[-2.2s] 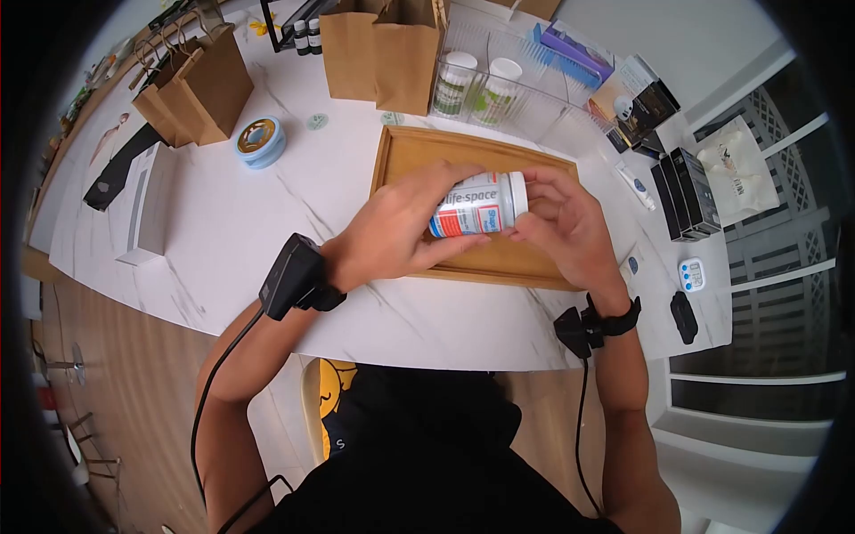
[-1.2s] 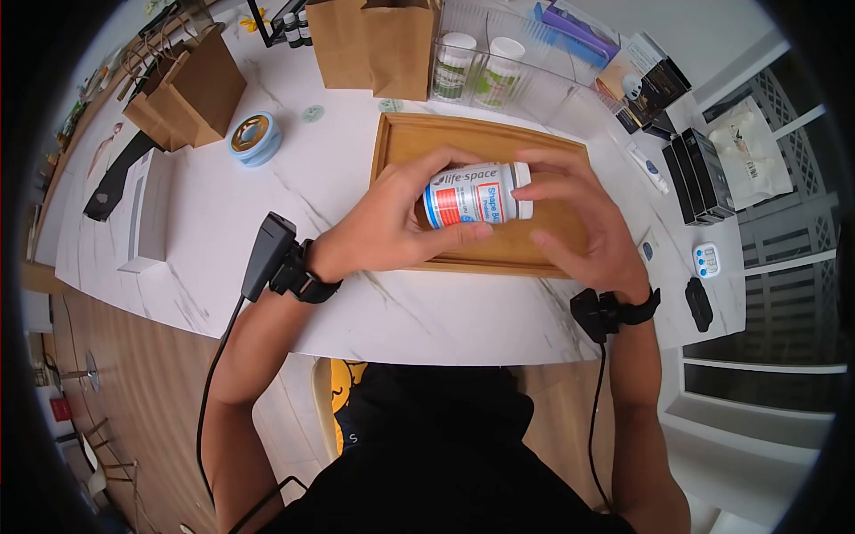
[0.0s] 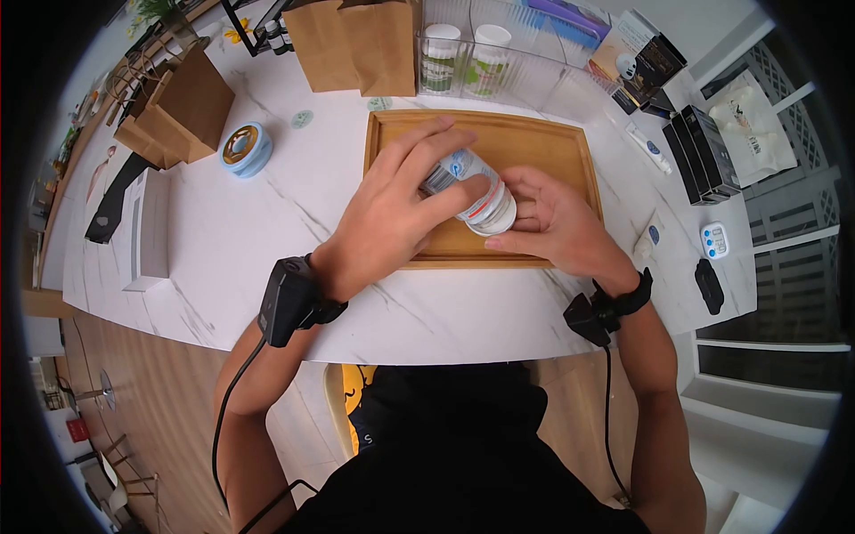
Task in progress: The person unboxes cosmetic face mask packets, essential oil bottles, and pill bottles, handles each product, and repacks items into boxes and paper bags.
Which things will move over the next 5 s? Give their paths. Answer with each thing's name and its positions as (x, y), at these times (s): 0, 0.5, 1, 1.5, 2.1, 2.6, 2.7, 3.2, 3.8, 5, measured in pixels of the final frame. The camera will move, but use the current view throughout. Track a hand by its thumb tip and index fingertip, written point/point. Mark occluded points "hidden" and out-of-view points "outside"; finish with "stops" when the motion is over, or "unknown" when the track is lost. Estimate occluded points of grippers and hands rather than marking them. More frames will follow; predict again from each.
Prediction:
white Life-Space pill bottle: (464, 184) (461, 181) (442, 164) (469, 198) (475, 210) (466, 192) (462, 189) (457, 183) (463, 190) (462, 191)
white bottle cap with blue top: (496, 218) (498, 216) (518, 182) (539, 176) (530, 184) (527, 170) (515, 179) (520, 176) (510, 184) (503, 184)
left hand: (438, 201)/(477, 185) (428, 196)/(476, 171) (457, 197)/(438, 140) (482, 237)/(465, 171) (488, 251)/(475, 181) (478, 232)/(466, 162) (471, 222)/(465, 155) (459, 214)/(468, 151) (456, 222)/(477, 159) (466, 222)/(472, 158)
right hand: (492, 244)/(485, 185) (493, 241)/(485, 187) (514, 218)/(510, 158) (526, 219)/(523, 135) (519, 235)/(523, 146) (520, 208)/(533, 136) (514, 215)/(522, 146) (514, 214)/(522, 145) (507, 225)/(508, 158) (513, 213)/(512, 157)

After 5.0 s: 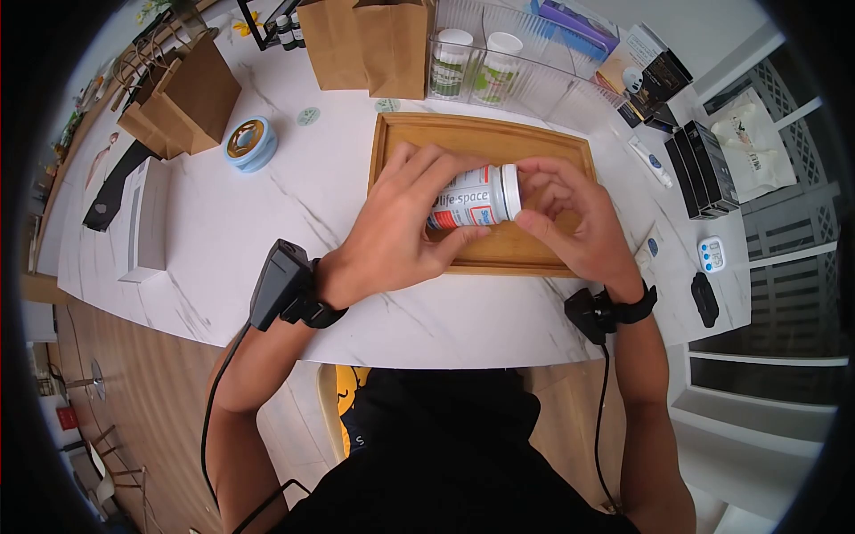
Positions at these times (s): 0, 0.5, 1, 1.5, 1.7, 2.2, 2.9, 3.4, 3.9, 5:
white Life-Space pill bottle: (469, 198) (473, 205) (503, 232) (343, 93) (315, 100) (328, 111) stops
white bottle cap with blue top: (510, 192) (515, 197) (540, 210) (336, 73) (308, 82) (319, 90) stops
black MEN eye mask box: (708, 167) (708, 167) (708, 167) (708, 167) (708, 167) (708, 167) (708, 167) (708, 167) (703, 165) (661, 135)
left hand: (472, 229)/(482, 166) (473, 237)/(484, 176) (499, 265)/(512, 194) (377, 114)/(332, 75) (341, 109)/(293, 85) (350, 117)/(306, 92) (448, 188)/(407, 221) (450, 202)/(408, 229) (455, 204)/(415, 230) (470, 220)/(462, 199)
right hand: (518, 222)/(520, 166) (514, 233)/(517, 173) (523, 248)/(526, 188) (575, 173)/(562, 149) (568, 177)/(557, 159) (555, 184)/(549, 175) (547, 192)/(569, 212) (576, 194)/(595, 220) (704, 163)/(720, 161) (683, 212)/(708, 168)

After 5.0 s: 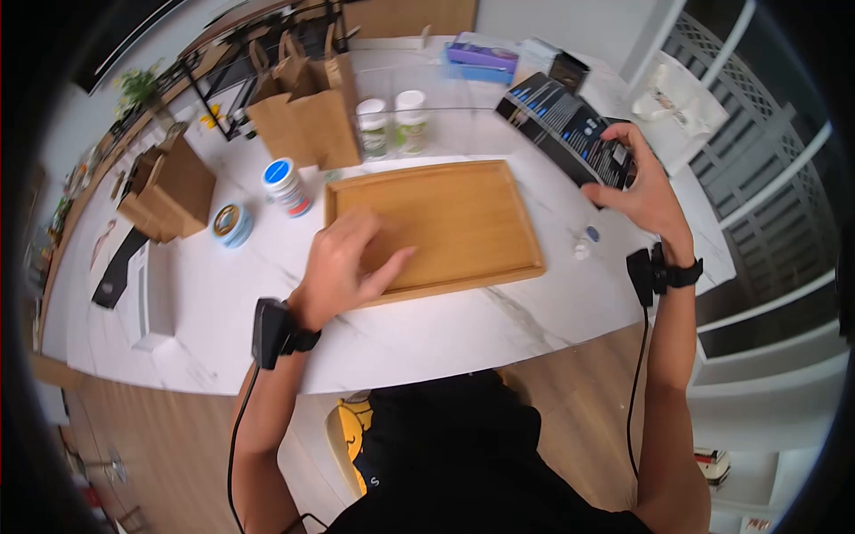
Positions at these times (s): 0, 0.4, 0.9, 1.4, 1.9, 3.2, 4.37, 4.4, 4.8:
black MEN eye mask box: (566, 131) (416, 232) (409, 212) (410, 218) (417, 229) (420, 231) (419, 236) (419, 236) (414, 209)
left hand: (399, 250)/(386, 235) (379, 243)/(373, 201) (377, 234)/(365, 195) (380, 228)/(354, 169) (374, 229)/(361, 187) (380, 232)/(362, 186) (392, 240)/(364, 180) (394, 241)/(364, 179) (387, 232)/(353, 168)
right hand: (589, 188)/(605, 141) (489, 257)/(458, 204) (488, 238)/(467, 202) (493, 252)/(474, 222) (496, 259)/(484, 241) (497, 259)/(483, 243) (498, 267)/(481, 243) (498, 266)/(481, 243) (494, 279)/(483, 233)

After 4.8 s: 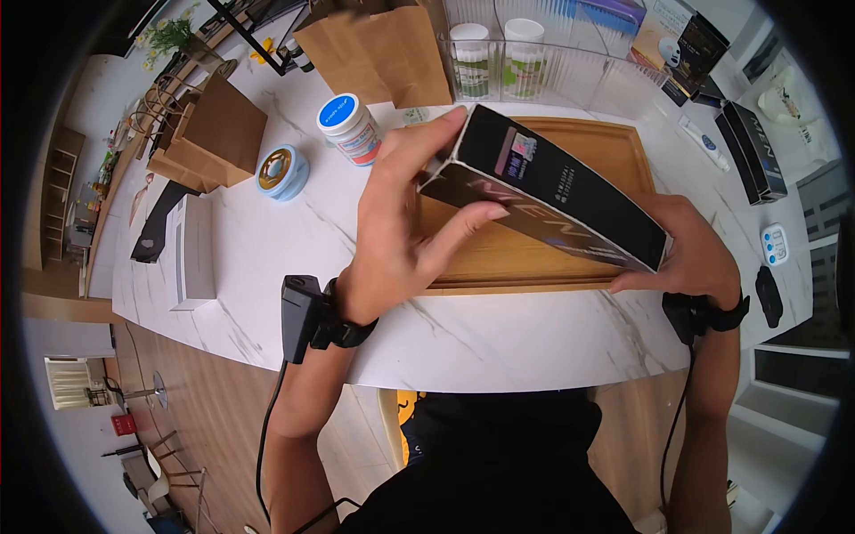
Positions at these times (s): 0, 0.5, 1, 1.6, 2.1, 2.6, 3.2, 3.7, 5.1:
black MEN eye mask box: (548, 194) (549, 191) (551, 192) (545, 183) (544, 136) (528, 165) (534, 156) (539, 159) (544, 163)
left hand: (496, 214)/(454, 115) (495, 210)/(452, 114) (493, 210)/(451, 115) (494, 208)/(436, 102) (499, 208)/(475, 169) (473, 167)/(462, 142) (491, 209)/(470, 133) (492, 207)/(470, 138) (497, 214)/(479, 138)
right hand: (617, 291)/(611, 224) (615, 300)/(616, 216) (615, 298)/(614, 219) (613, 278)/(618, 210) (613, 237)/(611, 178) (602, 252)/(600, 232) (605, 235)/(598, 226) (604, 242)/(602, 234) (603, 249)/(605, 239)

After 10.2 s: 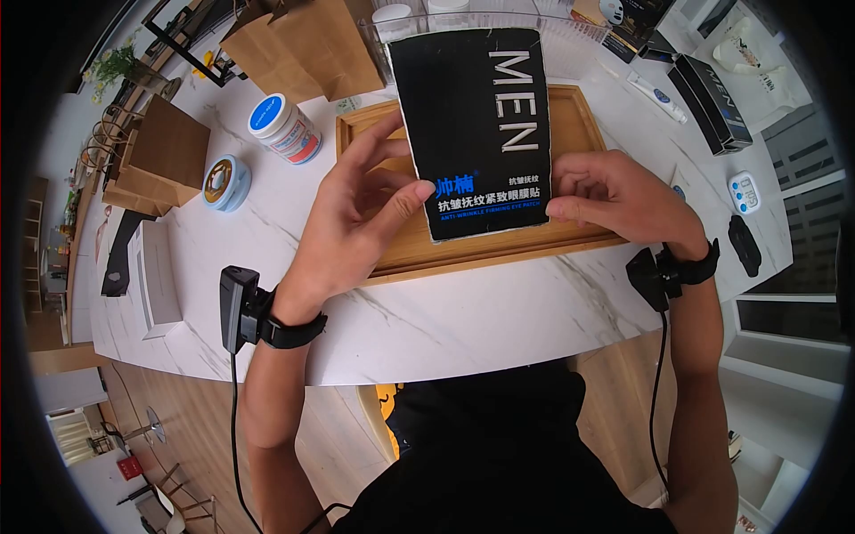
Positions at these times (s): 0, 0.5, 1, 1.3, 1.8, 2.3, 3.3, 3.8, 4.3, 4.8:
black MEN eye mask box: (476, 131) (485, 118) (467, 154) (459, 165) (476, 172) (475, 182) (480, 182) (466, 151) (410, 160) (389, 242)
black MEN foil mask packet: hidden hidden hidden hidden hidden hidden hidden (585, 98) (554, 151) (471, 105)
left hand: (426, 188)/(400, 117) (422, 190)/(398, 122) (425, 228)/(457, 212) (456, 245)/(481, 195) (445, 242)/(416, 110) (445, 246)/(432, 117) (452, 246)/(438, 115) (448, 227)/(395, 97) (438, 218)/(388, 106) (411, 173)/(406, 159)
right hand: (551, 211)/(557, 205) (553, 209)/(551, 188) (578, 134)/(559, 137) (554, 181)/(543, 125) (567, 154)/(545, 124) (572, 167)/(549, 134) (573, 163)/(560, 165) (600, 104)/(593, 103) (612, 118)/(594, 101) (556, 188)/(529, 155)

